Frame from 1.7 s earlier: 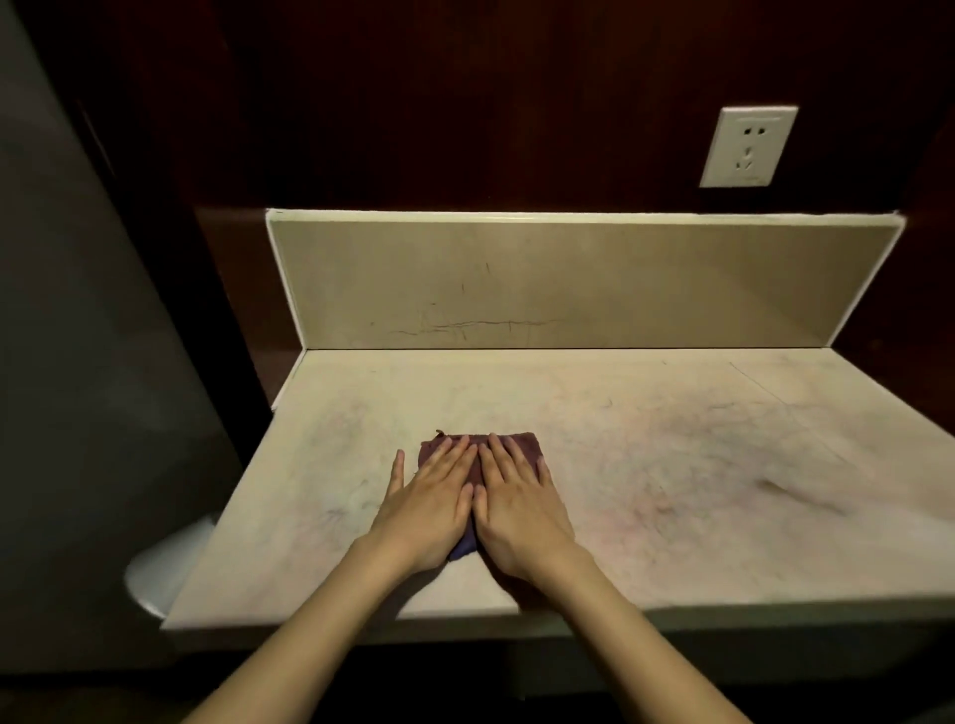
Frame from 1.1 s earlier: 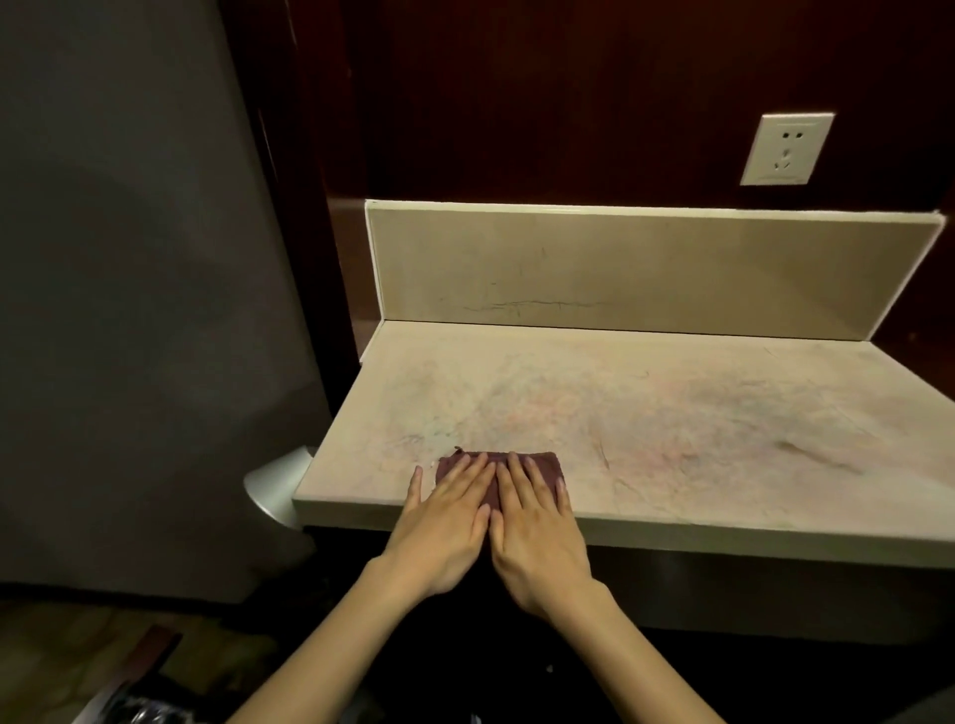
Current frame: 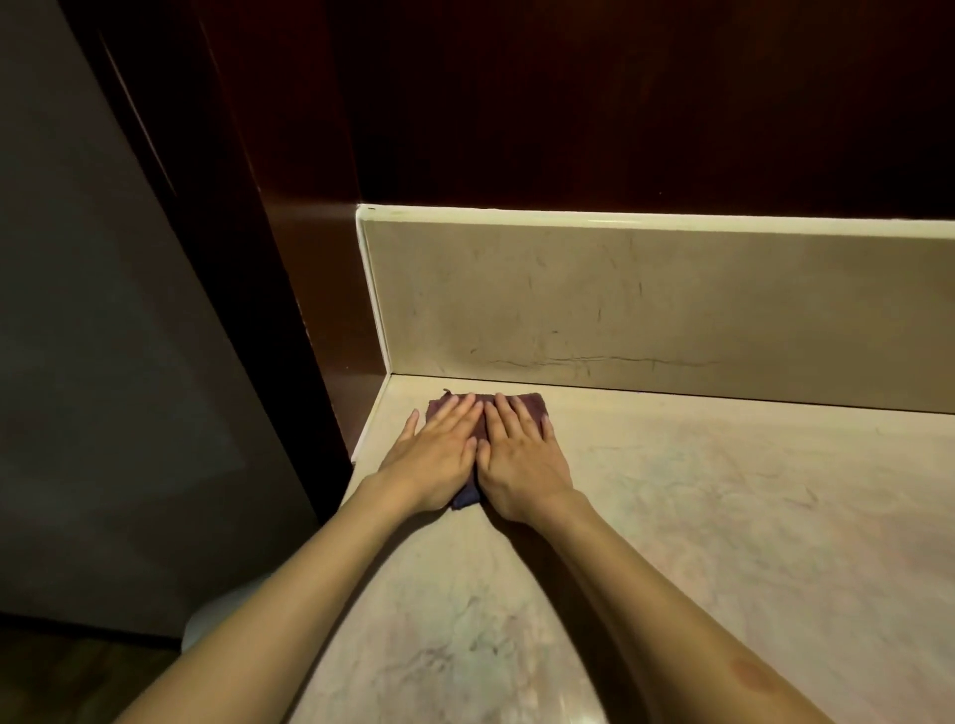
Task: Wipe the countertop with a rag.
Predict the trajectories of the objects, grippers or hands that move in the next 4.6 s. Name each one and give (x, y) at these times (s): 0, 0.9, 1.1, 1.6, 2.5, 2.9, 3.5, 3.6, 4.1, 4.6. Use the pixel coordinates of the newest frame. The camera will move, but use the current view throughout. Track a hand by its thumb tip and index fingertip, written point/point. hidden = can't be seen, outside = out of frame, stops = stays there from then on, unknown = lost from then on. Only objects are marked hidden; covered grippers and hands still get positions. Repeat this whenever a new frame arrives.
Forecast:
purple rag: (482, 436) (459, 501) (449, 583) outside (389, 598) (422, 466) (427, 410) (429, 411) (517, 415) (688, 427)
left hand: (475, 430)/(482, 395) (449, 505)/(459, 455) (434, 586)/(447, 520) outside/(395, 710) (376, 585)/(394, 519) (421, 452)/(418, 410) (431, 422)/(422, 372) (430, 415)/(424, 371) (516, 411)/(503, 366) (676, 425)/(656, 379)
right hand: (481, 435)/(489, 395) (457, 514)/(466, 457) (443, 604)/(456, 524) outside/(407, 723) (382, 603)/(398, 524) (420, 460)/(424, 419) (426, 407)/(426, 370) (428, 405)/(428, 371) (532, 410)/(512, 374) (716, 431)/(674, 384)

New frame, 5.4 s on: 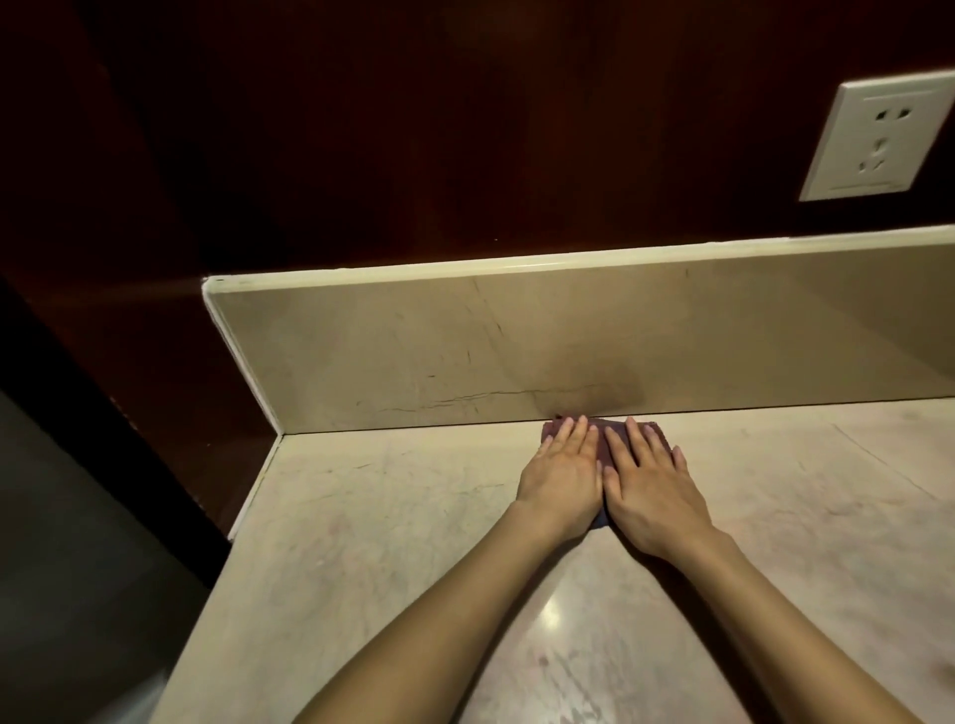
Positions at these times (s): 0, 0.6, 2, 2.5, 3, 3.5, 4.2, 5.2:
purple rag: (603, 458) (373, 502) (638, 510) (675, 526) (430, 583) (248, 646) (520, 613) (631, 635)
left hand: (598, 457)/(590, 415) (368, 498)/(369, 454) (639, 505)/(625, 452) (673, 519)/(661, 465) (429, 573)/(434, 511) (223, 680)/(250, 569) (522, 645)/(515, 543) (619, 649)/(620, 556)
right hand: (605, 459)/(609, 419) (371, 499)/(385, 452) (646, 514)/(643, 461) (682, 527)/(685, 474) (429, 590)/(444, 516) (259, 644)/(265, 566) (539, 625)/(530, 541) (670, 680)/(644, 553)

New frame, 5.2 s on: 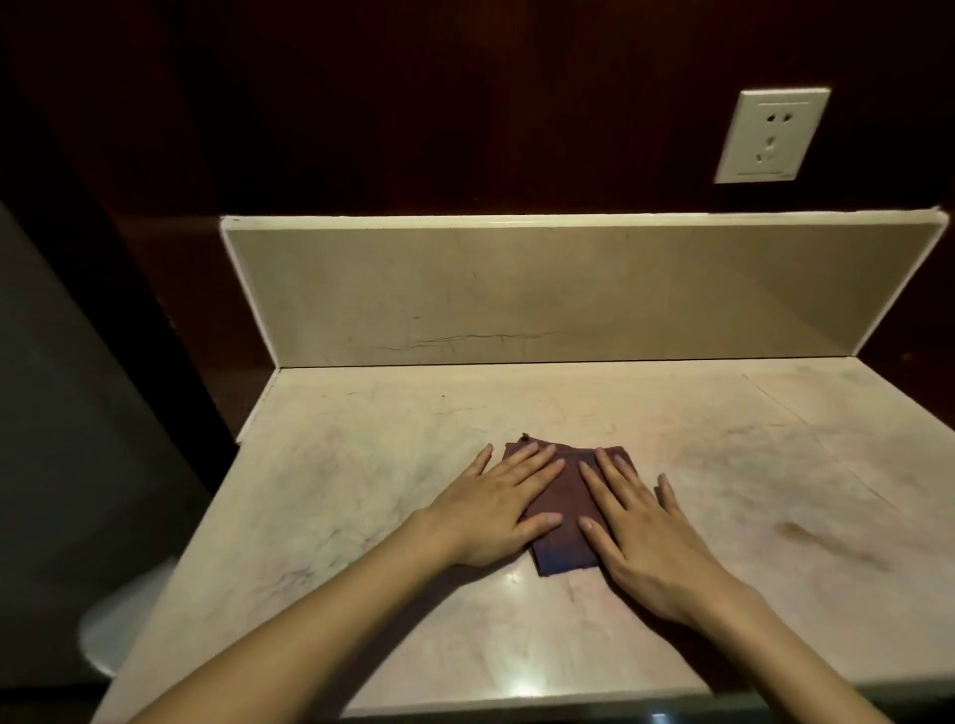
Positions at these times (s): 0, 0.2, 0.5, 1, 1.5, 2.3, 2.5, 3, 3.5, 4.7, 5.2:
purple rag: (569, 502) (459, 514) (292, 541) (236, 571) (459, 569) (700, 571) (652, 595) (318, 633) (159, 657) (710, 619) (654, 474)
left hand: (559, 512)/(565, 452) (451, 528)/(461, 461) (277, 562)/(308, 484) (209, 588)/(261, 511) (463, 585)/(473, 496) (694, 589)/(690, 515) (636, 612)/(639, 532) (290, 683)/(318, 572) (119, 717)/(183, 594) (716, 645)/(673, 562) (675, 486)/(640, 426)
right hand: (591, 516)/(583, 448) (468, 529)/(474, 454) (292, 556)/(319, 479) (222, 589)/(257, 505) (462, 587)/(470, 498) (706, 593)/(718, 515) (689, 665)/(664, 527) (317, 680)/(371, 616) (132, 704)/(192, 568) (747, 652)/(704, 550) (666, 479)/(654, 425)

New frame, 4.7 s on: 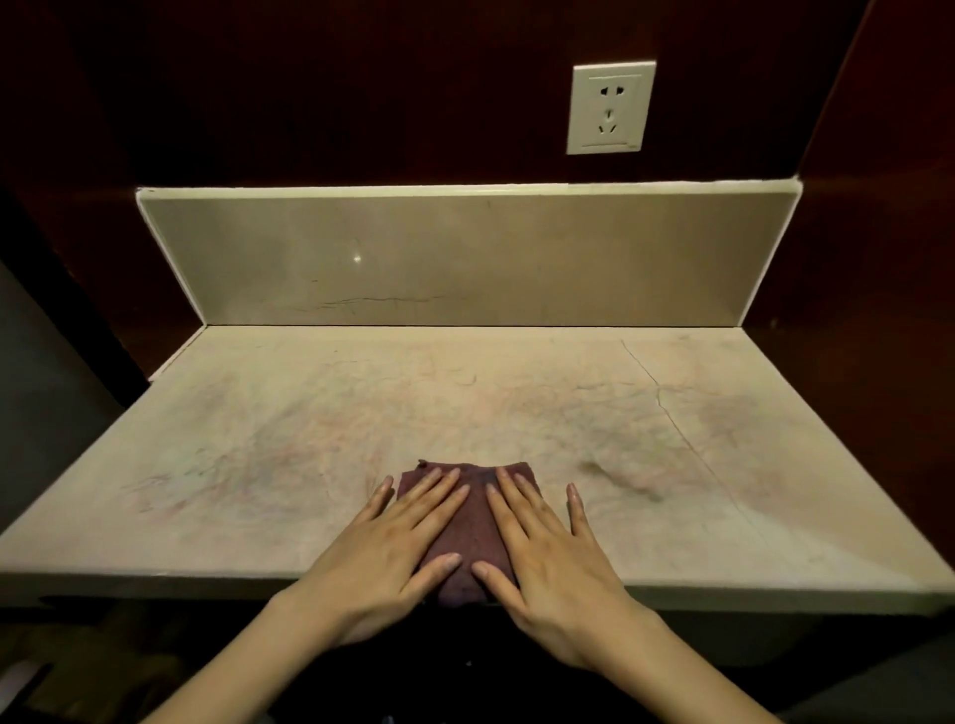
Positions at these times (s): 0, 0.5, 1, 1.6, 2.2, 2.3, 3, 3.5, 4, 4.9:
purple rag: (469, 528) (478, 417) (472, 349) (536, 349) (680, 351) (702, 353) (589, 368) (498, 380) (657, 390) (664, 414)
left hand: (461, 547)/(464, 487) (473, 422)/(480, 377) (463, 341)/(476, 322) (538, 348)/(536, 324) (680, 353)/(681, 326) (697, 354)/(698, 327) (594, 371)/(592, 340) (491, 381)/(501, 351) (661, 386)/(661, 354) (662, 425)/(667, 381)
right hand: (468, 547)/(489, 476) (486, 421)/(498, 378) (479, 353)/(492, 322) (542, 352)/(552, 322) (686, 349)/(705, 326) (705, 348)/(725, 327) (594, 370)/(612, 338) (503, 387)/(519, 348) (672, 392)/(679, 358) (685, 409)/(688, 375)

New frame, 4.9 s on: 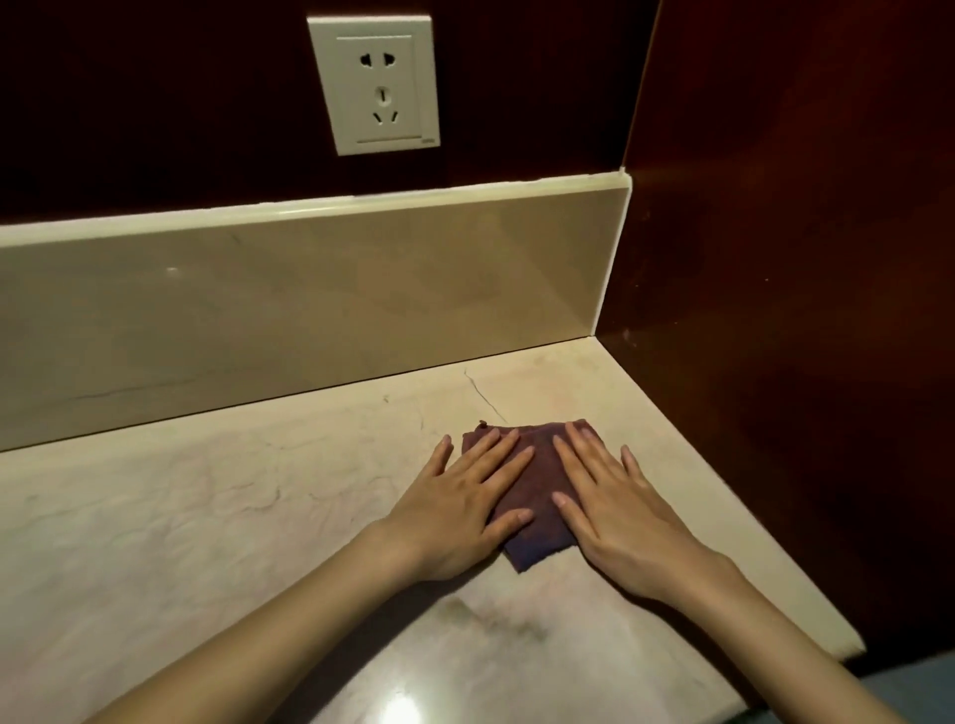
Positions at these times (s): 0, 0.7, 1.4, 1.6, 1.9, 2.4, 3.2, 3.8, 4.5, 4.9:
purple rag: (536, 487) (295, 621) (628, 556) (673, 538) (672, 534) (465, 717) (679, 636) (704, 630) outside outside
left hand: (535, 507)/(532, 437) (259, 678)/(304, 551) (645, 587)/(631, 499) (695, 569)/(684, 492) (696, 574)/(675, 498) outside/(452, 643) (705, 692)/(679, 577) (722, 715)/(677, 578) outside outside
right hand: (558, 487)/(554, 423) (310, 633)/(328, 526) (657, 568)/(654, 486) (701, 558)/(706, 486) (699, 560)/(697, 490) outside/(489, 614) (711, 684)/(703, 559) (764, 674)/(722, 555) outside outside

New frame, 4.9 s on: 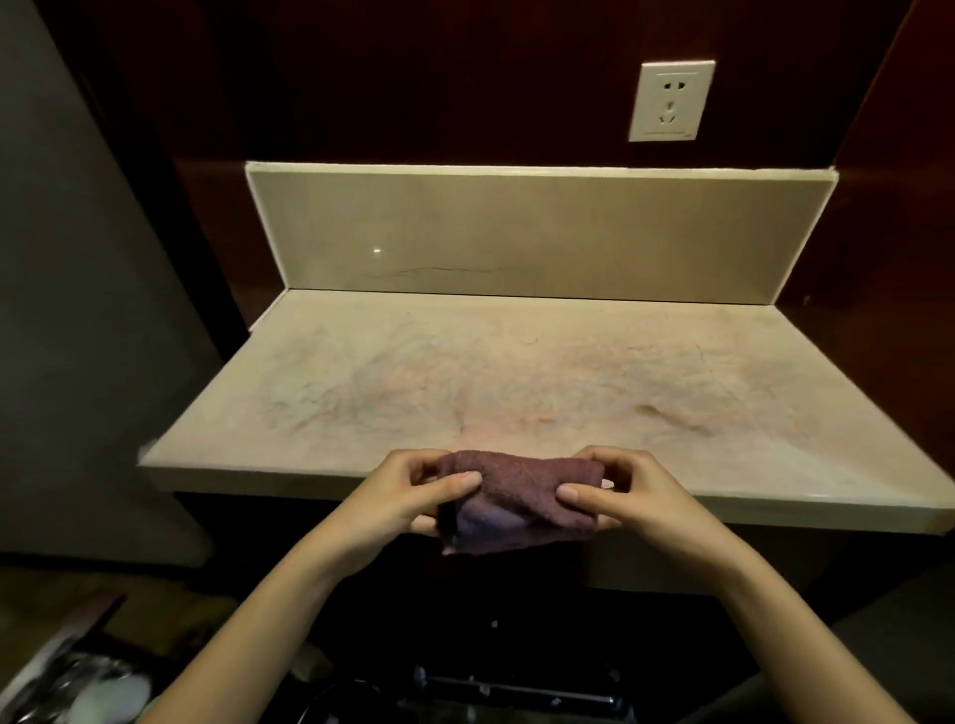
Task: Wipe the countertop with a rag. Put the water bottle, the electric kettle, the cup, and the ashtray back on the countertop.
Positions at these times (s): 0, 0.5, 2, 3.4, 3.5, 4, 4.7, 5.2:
purple rag: (518, 500) (309, 653) outside outside outside outside outside hidden
left hand: (488, 486)/(491, 484) (266, 657)/(265, 649) outside outside outside outside outside outside
right hand: (554, 496)/(556, 490) (332, 638)/(342, 628) outside outside outside outside outside outside

